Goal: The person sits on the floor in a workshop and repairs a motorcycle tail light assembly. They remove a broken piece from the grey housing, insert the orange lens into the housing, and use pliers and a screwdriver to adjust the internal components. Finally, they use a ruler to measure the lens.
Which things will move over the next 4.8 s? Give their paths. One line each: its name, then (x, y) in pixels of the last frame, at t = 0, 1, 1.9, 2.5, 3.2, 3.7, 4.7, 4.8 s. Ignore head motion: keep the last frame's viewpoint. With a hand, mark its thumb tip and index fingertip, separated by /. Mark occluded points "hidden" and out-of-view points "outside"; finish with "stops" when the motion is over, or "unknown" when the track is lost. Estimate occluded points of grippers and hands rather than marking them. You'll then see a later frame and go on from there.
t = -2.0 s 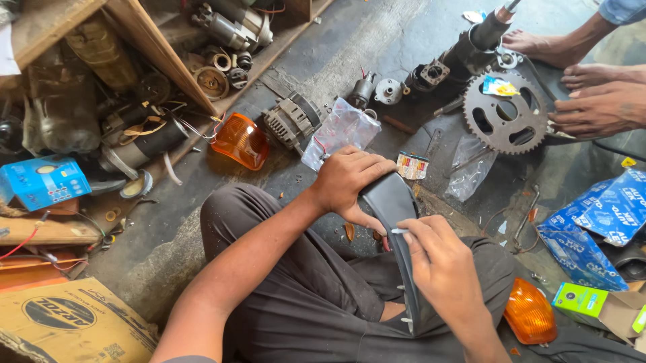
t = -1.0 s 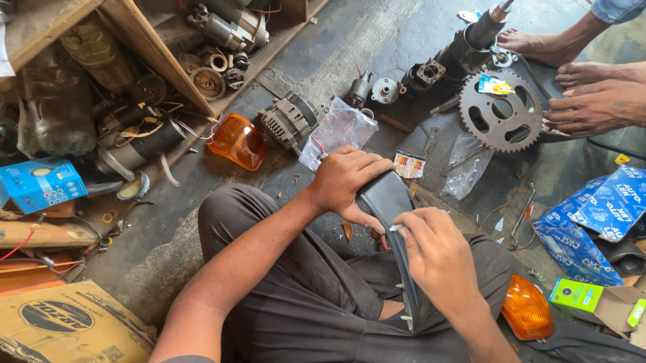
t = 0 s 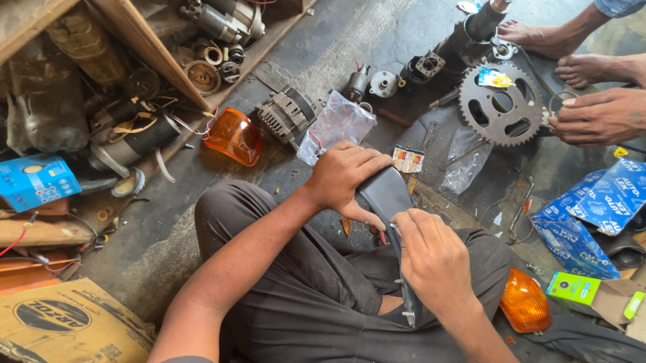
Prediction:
grey plastic light housing: (394, 214) (397, 217) (403, 229) (390, 229) (415, 222) (441, 225) (419, 185) (430, 180)
left hand: (384, 228)/(386, 160) (385, 230)/(388, 160) (387, 238)/(390, 165) (385, 261)/(391, 180) (404, 236)/(419, 173) (425, 227)/(441, 166) (368, 104)/(352, 55) (358, 105)/(354, 83)
right hand: (403, 237)/(400, 217) (408, 239)/(400, 222) (481, 220)/(502, 202) (386, 270)/(413, 227) (405, 258)/(427, 220) outside (472, 218)/(490, 188) (483, 216)/(499, 185)

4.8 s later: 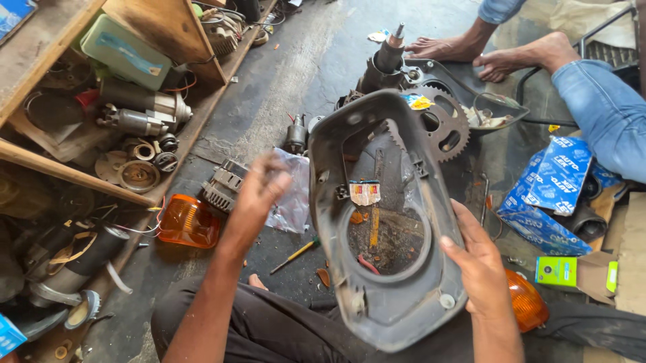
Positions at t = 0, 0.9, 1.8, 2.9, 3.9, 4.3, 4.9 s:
grey plastic light housing: (384, 217) (388, 276) (361, 231) (367, 203) (357, 211) (358, 216) (357, 220)
left hand: (286, 176)/(281, 150) (367, 253)/(364, 207) (318, 194)/(309, 176) (317, 191)/(311, 192) (350, 221)/(354, 203) (350, 223)/(356, 205) (353, 223)/(354, 208)
right hand: (441, 242)/(447, 205) (415, 196)/(436, 188) (429, 229)/(409, 223) (396, 245)/(384, 222) (371, 248)/(362, 233) (370, 253)/(361, 233) (372, 249)/(373, 238)

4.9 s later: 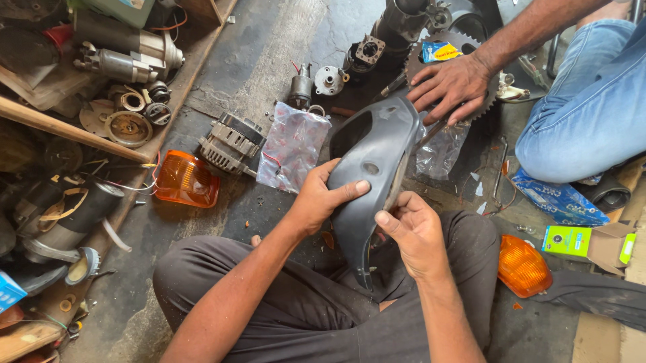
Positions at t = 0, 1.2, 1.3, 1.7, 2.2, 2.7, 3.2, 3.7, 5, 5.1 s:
grey plastic light housing: (368, 184) (359, 179) (359, 176) (360, 173) (370, 176) (375, 181) (381, 192) (384, 197) (392, 279) (392, 277)
left hand: (365, 187)/(365, 171) (361, 183)/(358, 169) (363, 183)/(358, 169) (365, 185)/(357, 171) (376, 196)/(368, 179) (379, 203)/(372, 184) (384, 204)/(378, 186) (389, 211)/(380, 190) (354, 287)/(350, 273) (350, 281)/(345, 268)
right hand: (383, 215)/(384, 203) (368, 222)/(377, 213) (369, 220)/(374, 212) (372, 223)/(382, 220) (383, 215)/(391, 200) (403, 214)/(400, 213) (412, 212)/(409, 222) (418, 218)/(403, 210) (375, 283)/(374, 265) (371, 279)/(373, 264)

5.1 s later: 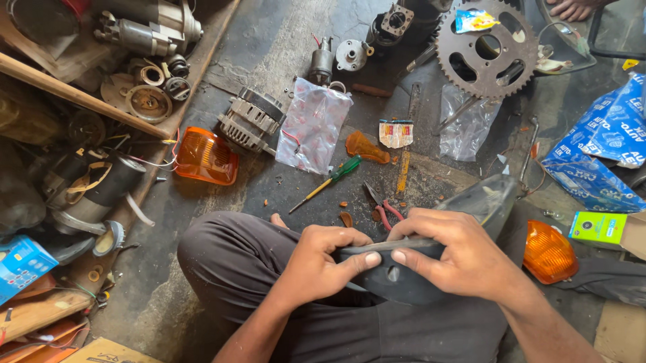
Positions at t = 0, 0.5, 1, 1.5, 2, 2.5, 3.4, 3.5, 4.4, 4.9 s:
grey plastic light housing: (419, 257) (405, 251) (403, 251) (398, 252) (398, 251) (398, 254) stops
left hand: (374, 260)/(369, 247) (374, 248)/(362, 227) (367, 243)/(357, 233) (354, 244)/(353, 227) (359, 232)/(355, 225) (365, 229)/(357, 229) (352, 246)/(357, 228) (353, 245)/(359, 229) (357, 261)/(358, 235) (365, 253)/(369, 229)
right hand: (397, 258)/(399, 243) (394, 240)/(393, 231) (388, 241)/(387, 228) (384, 241)/(384, 227) (376, 233)/(380, 224) (371, 242)/(377, 230) (376, 239)/(378, 230) (375, 240)/(378, 229) (386, 245)/(378, 233) (392, 251)/(395, 227)

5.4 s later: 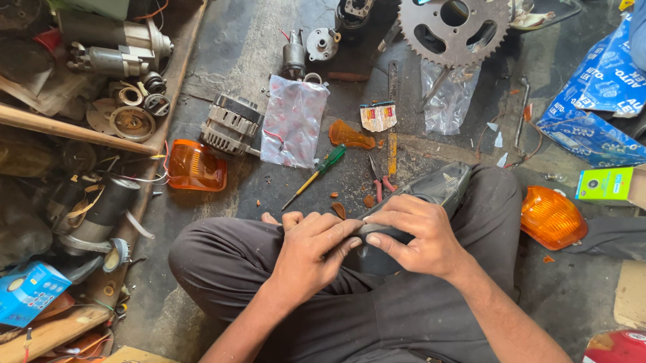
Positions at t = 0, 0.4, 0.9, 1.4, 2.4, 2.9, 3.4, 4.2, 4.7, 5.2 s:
grey plastic light housing: (386, 240) (376, 213) (411, 244) (409, 276) (377, 292) (376, 294) (372, 284) (369, 284) (365, 284) (361, 281)
left hand: (357, 245)/(359, 222) (344, 253)/(345, 237) (387, 254)/(379, 224) (387, 304)/(374, 277) (367, 280)/(358, 251) (367, 279)/(357, 257) (393, 346)/(358, 243) (365, 306)/(340, 245) (347, 331)/(328, 240) (344, 323)/(327, 238)
right hand: (369, 238)/(370, 220) (357, 251)/(361, 228) (403, 240)/(409, 224) (404, 284)/(405, 266) (378, 275)/(378, 253) (377, 272)/(375, 252) (382, 270)/(383, 245) (372, 258)/(375, 241) (385, 246)/(384, 240) (383, 233)/(388, 235)

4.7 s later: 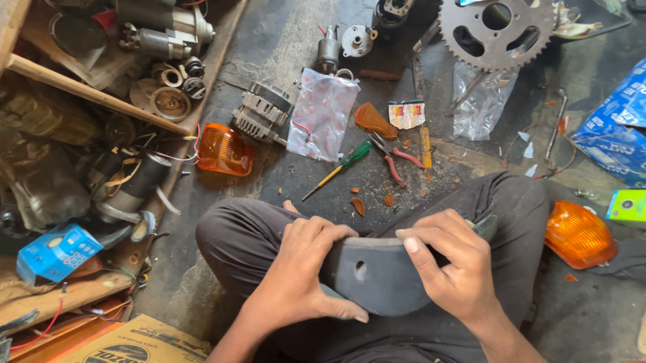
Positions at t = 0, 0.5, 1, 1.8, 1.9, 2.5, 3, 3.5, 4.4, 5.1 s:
grey plastic light housing: (384, 274) (379, 272) (382, 272) (382, 277) (386, 276) (394, 281) (399, 278) (394, 268) (380, 193) (445, 126)
left hand: (361, 319)/(350, 229) (359, 312)/(349, 227) (366, 303)/(349, 228) (371, 303)/(359, 228) (374, 314)/(362, 226) (398, 323)/(388, 237) (409, 321)/(404, 235) (376, 308)/(361, 213) (344, 180)/(348, 133) (372, 157)/(376, 133)
right hand: (408, 239)/(407, 234) (407, 226)/(411, 229) (403, 225)/(411, 229) (375, 272)/(377, 234) (384, 267)/(391, 224) (396, 257)/(413, 243) (398, 266)/(414, 244) (422, 230)/(420, 226) (556, 194)/(576, 183) (467, 193)/(487, 161)

